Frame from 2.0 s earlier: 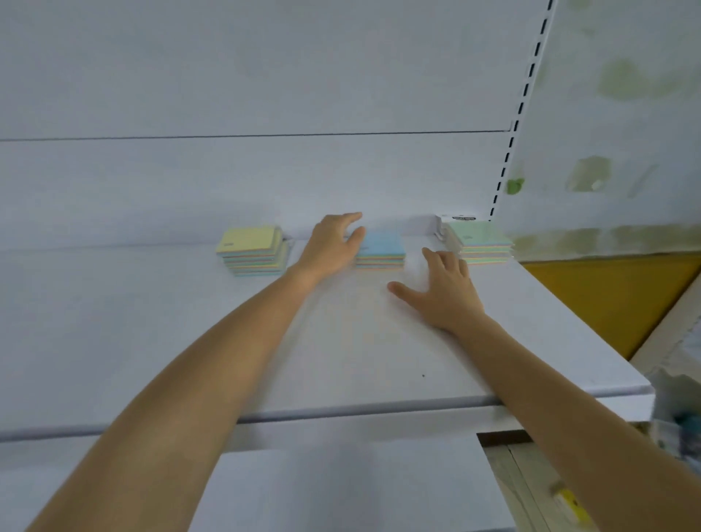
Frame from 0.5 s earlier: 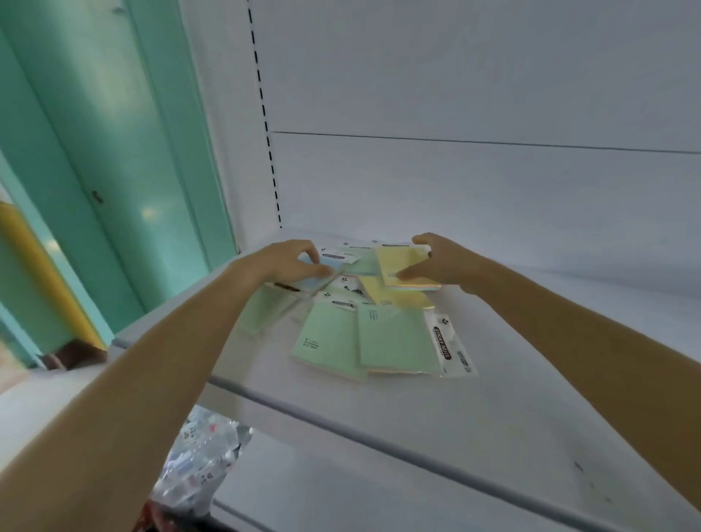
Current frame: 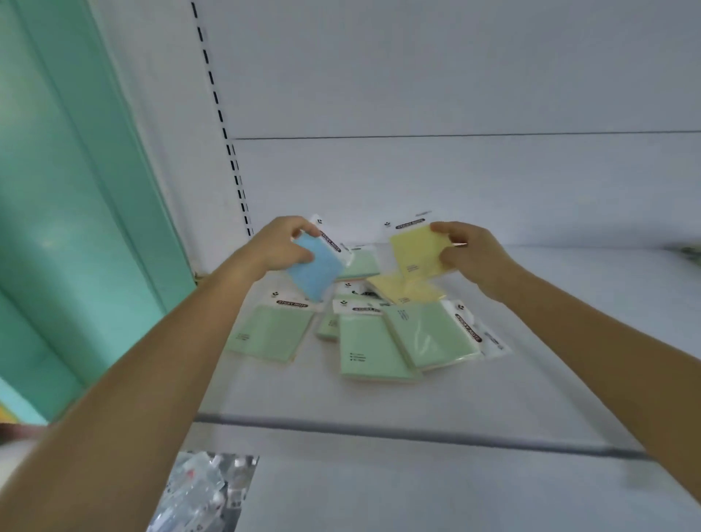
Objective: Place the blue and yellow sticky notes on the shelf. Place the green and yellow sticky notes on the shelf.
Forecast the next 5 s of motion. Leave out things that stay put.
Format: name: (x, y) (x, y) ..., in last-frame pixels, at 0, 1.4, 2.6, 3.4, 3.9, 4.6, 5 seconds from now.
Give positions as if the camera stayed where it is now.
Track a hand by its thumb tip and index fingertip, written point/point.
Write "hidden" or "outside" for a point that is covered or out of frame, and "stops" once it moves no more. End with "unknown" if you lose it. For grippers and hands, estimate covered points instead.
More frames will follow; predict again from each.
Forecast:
blue sticky note pack: (318, 264) outside outside outside stops
yellow sticky note pack: (419, 249) outside outside stops
left hand: (315, 252)/(323, 233) (693, 235)/(670, 209) outside outside (432, 269)/(404, 259) (332, 245)/(315, 241) (361, 262)/(333, 240)
right hand: (447, 254)/(430, 224) outside outside outside (520, 310)/(491, 284) (383, 263)/(375, 245) (387, 290)/(388, 257)

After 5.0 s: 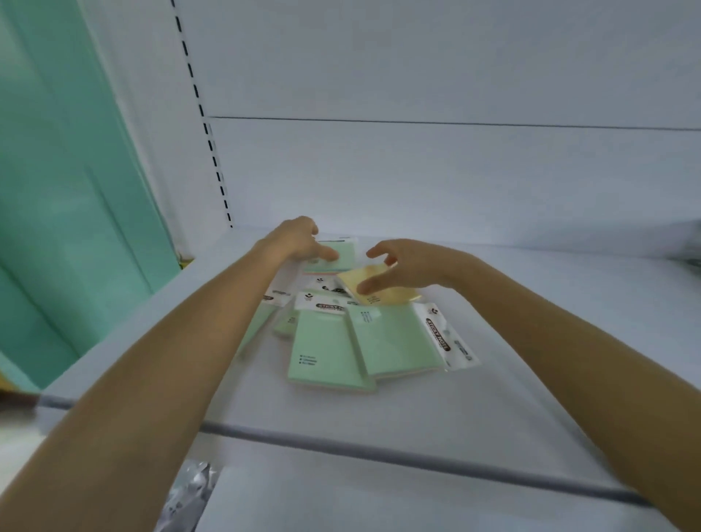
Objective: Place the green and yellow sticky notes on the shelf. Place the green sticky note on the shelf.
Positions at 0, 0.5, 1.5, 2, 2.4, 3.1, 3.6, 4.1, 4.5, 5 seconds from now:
yellow sticky note pack: (375, 284) (404, 267) outside outside outside stops
green sticky note pack: (333, 255) (336, 221) (671, 245) outside outside outside outside outside stops
left hand: (339, 255)/(313, 231) (313, 223)/(329, 192) (663, 248)/(668, 212) outside/(698, 208) outside outside outside outside outside (422, 299)/(401, 267)
right hand: (357, 288)/(366, 252) (395, 265)/(396, 240) outside outside outside outside outside outside outside (514, 369)/(479, 321)

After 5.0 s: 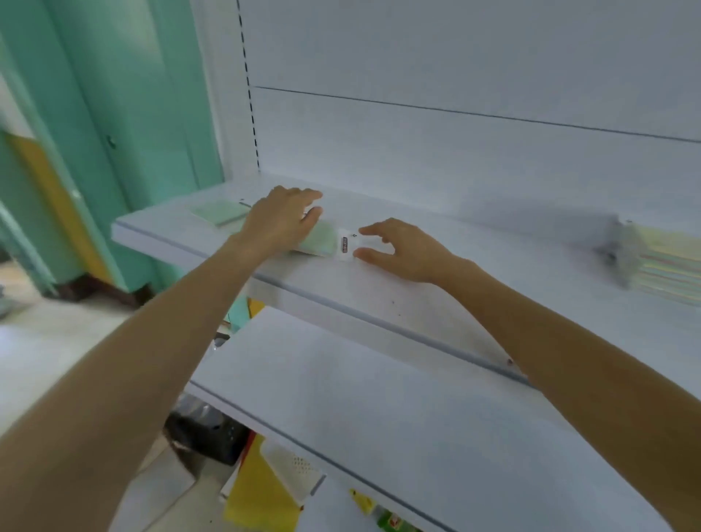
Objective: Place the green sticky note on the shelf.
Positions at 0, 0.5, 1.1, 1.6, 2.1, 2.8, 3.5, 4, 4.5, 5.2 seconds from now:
green sticky note pack: (321, 238) (308, 221) (308, 214) (341, 203) (390, 206) outside outside outside outside hidden
green sticky note pack: (270, 236) (270, 236) (278, 238) (285, 212) (324, 194) outside outside outside outside outside
left hand: (318, 204)/(319, 189) (228, 178)/(232, 174) (275, 225)/(279, 207) (278, 196)/(289, 185) (297, 184)/(317, 165) (676, 256)/(698, 210) outside outside outside outside
right hand: (355, 252)/(358, 231) (318, 230)/(295, 203) (302, 217)/(318, 209) (347, 220)/(346, 195) (396, 227)/(401, 196) outside outside outside outside outside

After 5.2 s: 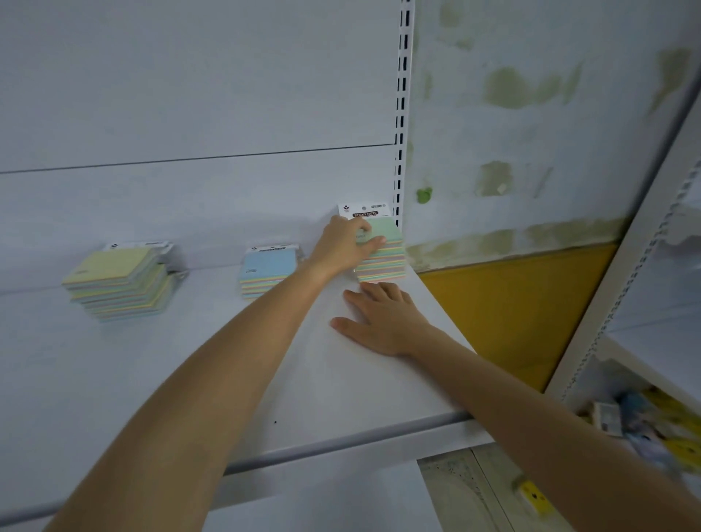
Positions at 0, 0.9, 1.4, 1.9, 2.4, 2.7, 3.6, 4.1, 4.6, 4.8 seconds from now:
green sticky note pack: outside outside outside outside outside outside (144, 271) (297, 207) (309, 181) (331, 191)
green sticky note pack: outside outside outside outside outside outside (236, 343) (406, 239) (371, 219) (375, 219)
left hand: (385, 241)/(367, 236) outside outside outside outside outside (106, 293)/(125, 241) (273, 217)/(277, 190) (292, 190)/(287, 169) (318, 198)/(308, 178)
right hand: (336, 317)/(346, 294) (16, 364)/(24, 322) outside outside outside outside (262, 376)/(276, 317) (433, 255)/(439, 227) (398, 219)/(396, 222) (398, 213)/(405, 200)

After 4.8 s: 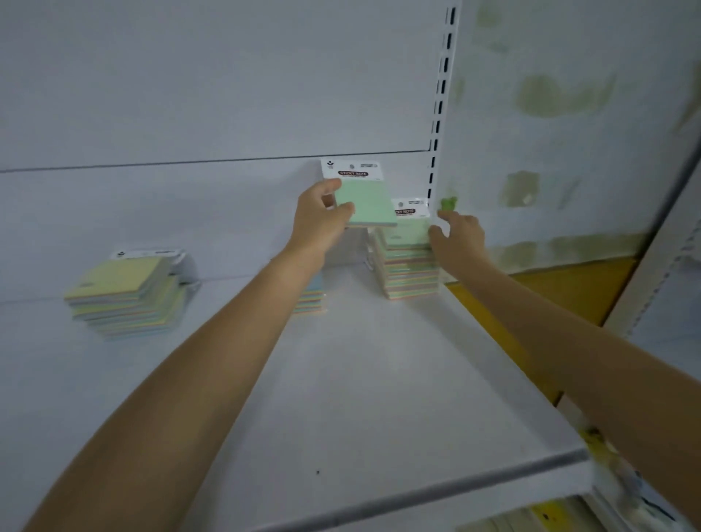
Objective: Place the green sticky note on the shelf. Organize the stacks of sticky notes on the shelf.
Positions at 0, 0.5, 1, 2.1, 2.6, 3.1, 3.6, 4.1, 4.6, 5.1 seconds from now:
green sticky note pack: (364, 200) (410, 219) (405, 224) stops
left hand: (351, 207)/(339, 185) (397, 224)/(388, 213) (321, 192)/(323, 178) (103, 310)/(108, 271) (116, 329)/(114, 267) (109, 321)/(114, 268) (105, 315)/(109, 266) (103, 297)/(110, 269) (95, 286)/(103, 271) (103, 302)/(99, 265)
right hand: (435, 225)/(440, 211) (384, 325)/(387, 307) (373, 299)/(371, 277) (141, 297)/(150, 266) (157, 321)/(155, 262) (162, 317)/(166, 261) (163, 319)/(170, 261) (159, 297)/(172, 261) (154, 285)/(160, 268) (159, 300)/(160, 268)

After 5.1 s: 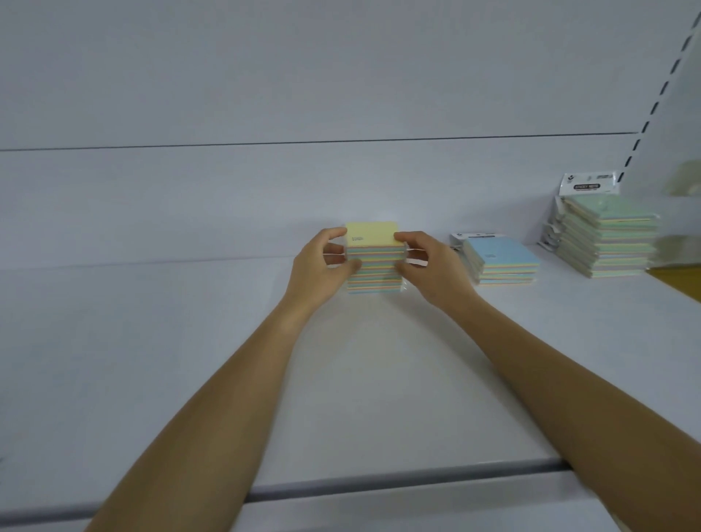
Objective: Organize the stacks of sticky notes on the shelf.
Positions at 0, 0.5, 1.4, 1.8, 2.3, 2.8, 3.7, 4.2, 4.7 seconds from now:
left hand: (360, 259)/(347, 228) (362, 281)/(345, 249) (470, 247)/(460, 222) (491, 269)/(469, 255) (490, 279)/(472, 253) (498, 272)/(476, 251) (607, 264)/(582, 254) (610, 269)/(574, 252) (601, 250)/(577, 240)
right hand: (400, 262)/(394, 234) (394, 279)/(408, 236) (517, 232)/(509, 212) (529, 272)/(522, 244) (536, 274)/(521, 250) (534, 268)/(524, 250) (645, 254)/(668, 221) (634, 261)/(627, 241) (646, 247)/(639, 234)

